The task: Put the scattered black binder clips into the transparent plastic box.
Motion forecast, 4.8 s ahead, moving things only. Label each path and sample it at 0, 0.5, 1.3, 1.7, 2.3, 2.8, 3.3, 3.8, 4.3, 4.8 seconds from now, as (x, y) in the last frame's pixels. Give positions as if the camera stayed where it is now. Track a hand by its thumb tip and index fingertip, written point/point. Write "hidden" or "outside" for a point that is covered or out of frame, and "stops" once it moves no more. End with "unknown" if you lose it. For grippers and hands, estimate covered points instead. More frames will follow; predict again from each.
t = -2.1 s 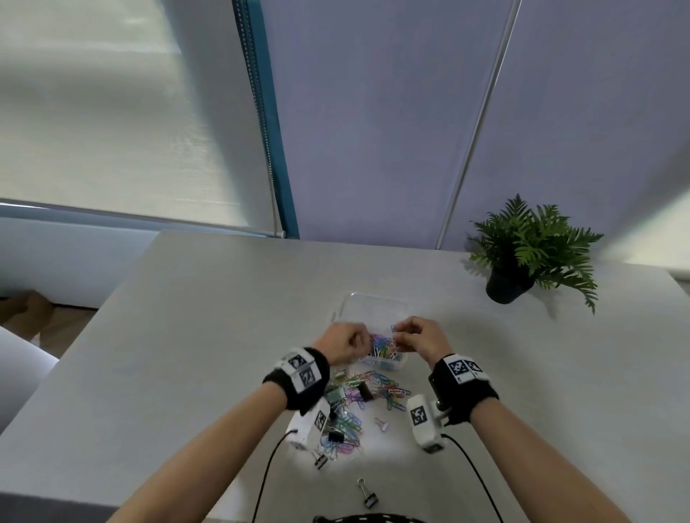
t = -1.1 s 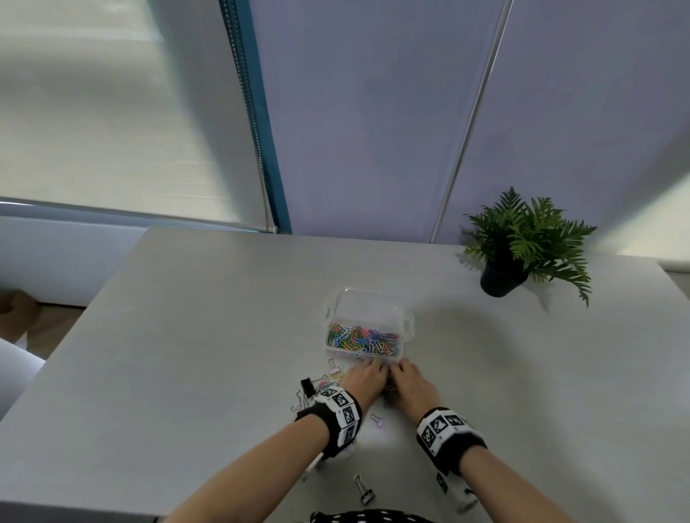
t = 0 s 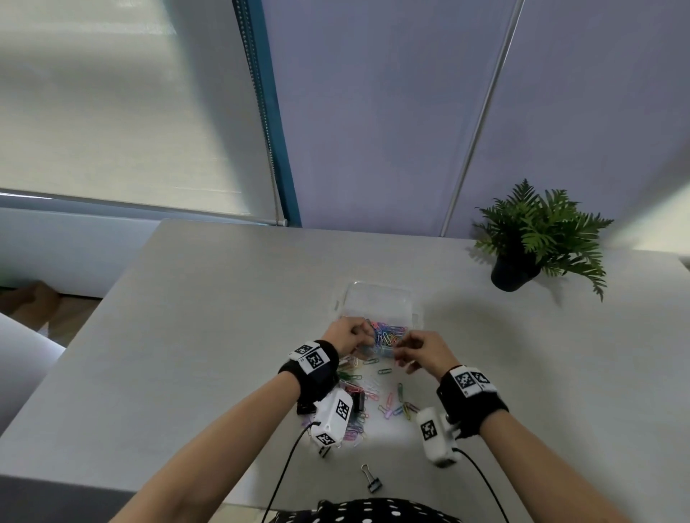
left hand: (367, 341)/(371, 339) (367, 311)/(365, 307) (368, 390)/(374, 372) (374, 379)/(376, 375) (364, 338)/(367, 338) (348, 314)/(359, 310) (368, 368)/(370, 361) (374, 378)/(377, 370) (386, 379)/(386, 379) (405, 385)/(404, 381)
right hand: (394, 353)/(397, 351) (396, 326)/(391, 321) (402, 399)/(400, 386) (400, 395)/(401, 389) (399, 360)/(400, 357) (394, 326)/(392, 324) (390, 395)/(381, 354) (392, 381)/(394, 385) (425, 414)/(430, 409) (412, 403)/(419, 393)

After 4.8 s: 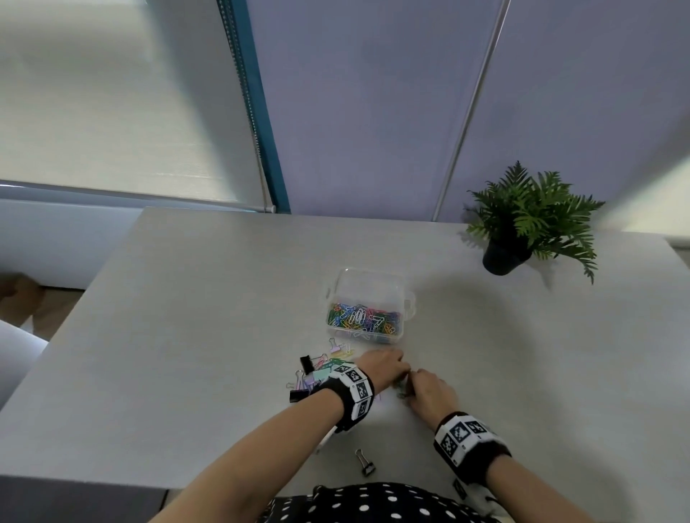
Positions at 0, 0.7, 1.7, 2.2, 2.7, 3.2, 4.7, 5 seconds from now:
left hand: (397, 371)/(396, 367) (358, 316)/(360, 314) (315, 378)/(318, 368) (332, 350)/(337, 341) (330, 358)/(328, 352) (329, 337)/(327, 339) (325, 332)/(331, 335) (363, 371)/(353, 343)
right hand: (405, 389)/(412, 378) (396, 337)/(397, 334) (378, 391)/(373, 381) (362, 386)/(362, 362) (364, 378)/(361, 372) (368, 375)/(367, 373) (402, 359)/(397, 352) (384, 392)/(384, 356)

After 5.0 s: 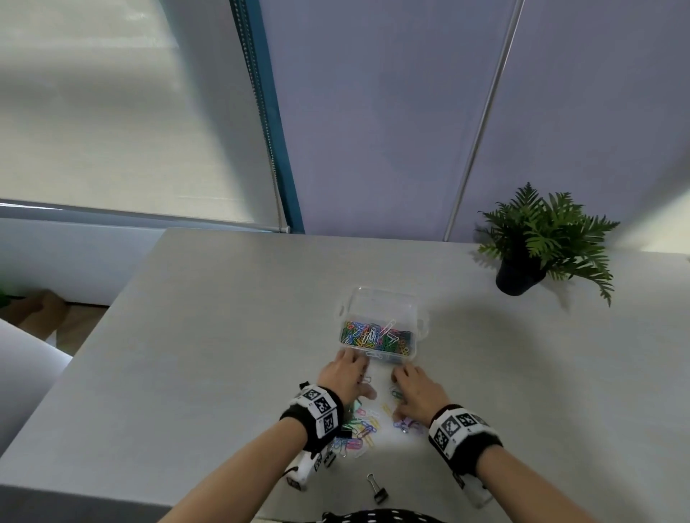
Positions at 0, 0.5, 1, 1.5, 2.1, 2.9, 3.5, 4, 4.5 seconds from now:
large black binder clip: (432, 422) (432, 422) (432, 422) (432, 422) (432, 422) (455, 393) (467, 400) stops
left hand: (375, 392)/(364, 363) (387, 398)/(391, 377) (390, 390)/(392, 387) (365, 333)/(367, 333) (388, 351)/(391, 349) (404, 433)/(414, 399) (404, 414)/(404, 404) (397, 411)/(395, 401) (370, 334)/(372, 338)
right hand: (396, 414)/(396, 377) (403, 395)/(401, 379) (415, 397)/(407, 392) (404, 350)/(403, 342) (423, 365)/(414, 360) (453, 396)/(452, 383) (424, 417)/(426, 409) (426, 417)/(428, 413) (407, 347)/(411, 343)

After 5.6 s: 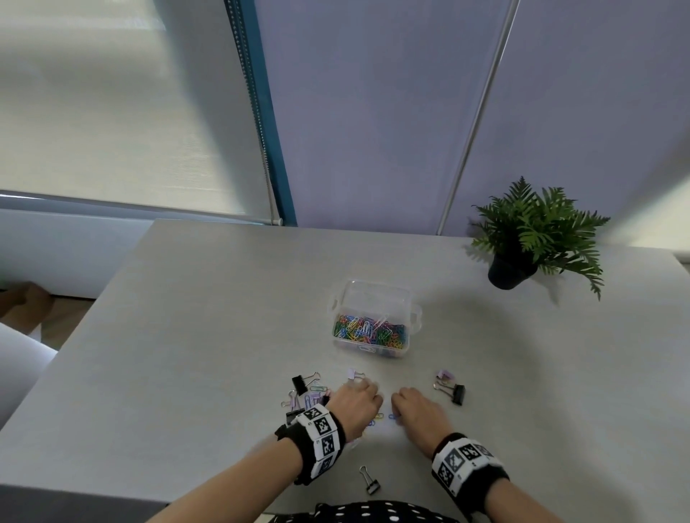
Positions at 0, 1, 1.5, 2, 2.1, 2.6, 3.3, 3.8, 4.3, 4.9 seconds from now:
large black binder clip: (458, 395) (436, 409) (416, 422) (398, 404) stops
left hand: (365, 409)/(374, 393) (351, 333)/(357, 325) (314, 394)/(320, 363) (319, 429)/(327, 414) (324, 429)/(332, 413) (334, 416)/(341, 391) (352, 411)/(352, 396) (349, 422)/(346, 418) (342, 350)/(336, 347) (355, 320)/(354, 320)
right hand: (402, 409)/(396, 404) (418, 341)/(410, 335) (410, 436)/(409, 390) (361, 446)/(348, 406) (356, 444)/(346, 402) (359, 410)/(357, 403) (386, 356)/(387, 354) (384, 340)/(384, 339) (356, 430)/(360, 400) (356, 416)/(348, 410)

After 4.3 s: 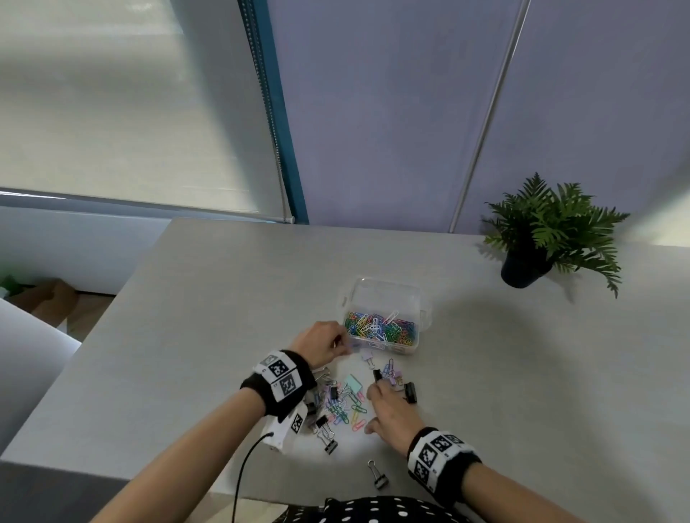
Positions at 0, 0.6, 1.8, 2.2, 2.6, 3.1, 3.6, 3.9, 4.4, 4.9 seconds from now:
left hand: (351, 345)/(346, 343) (365, 316)/(363, 316) (336, 336)/(346, 321) (338, 348)/(344, 329) (348, 391)/(349, 386) (346, 400)/(359, 384) (344, 390)/(347, 390) (342, 341)/(345, 348) (345, 319)/(334, 301) (331, 322)/(325, 305)
right hand: (365, 425)/(369, 396) (364, 412)/(356, 405) (386, 326)/(382, 328) (397, 338)/(383, 327) (374, 393)/(384, 377) (398, 380)/(399, 380) (390, 359)/(393, 352) (387, 364)/(388, 359) (387, 377)/(383, 371) (392, 320)/(388, 316)

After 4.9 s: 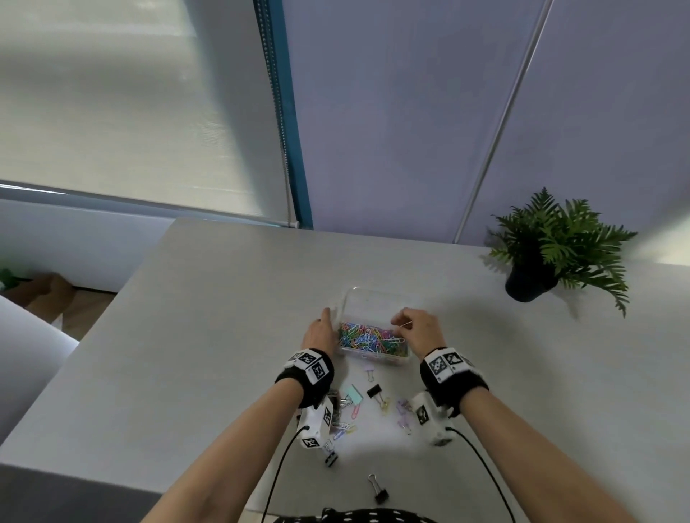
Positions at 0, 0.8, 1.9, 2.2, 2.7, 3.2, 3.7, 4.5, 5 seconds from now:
left hand: (335, 330)/(329, 312) (316, 379)/(321, 382) (337, 428)/(338, 414) (326, 417)/(329, 413) (349, 339)/(353, 338) (349, 328)/(355, 327) (313, 332)/(330, 329) (309, 398)/(314, 382) (340, 420)/(334, 397)
right hand: (397, 331)/(393, 327) (385, 400)/(386, 399) (350, 426)/(351, 415) (360, 423)/(359, 416) (380, 420)/(360, 413) (377, 424)/(368, 419) (397, 349)/(395, 347) (372, 391)/(365, 391) (344, 411)/(337, 378)

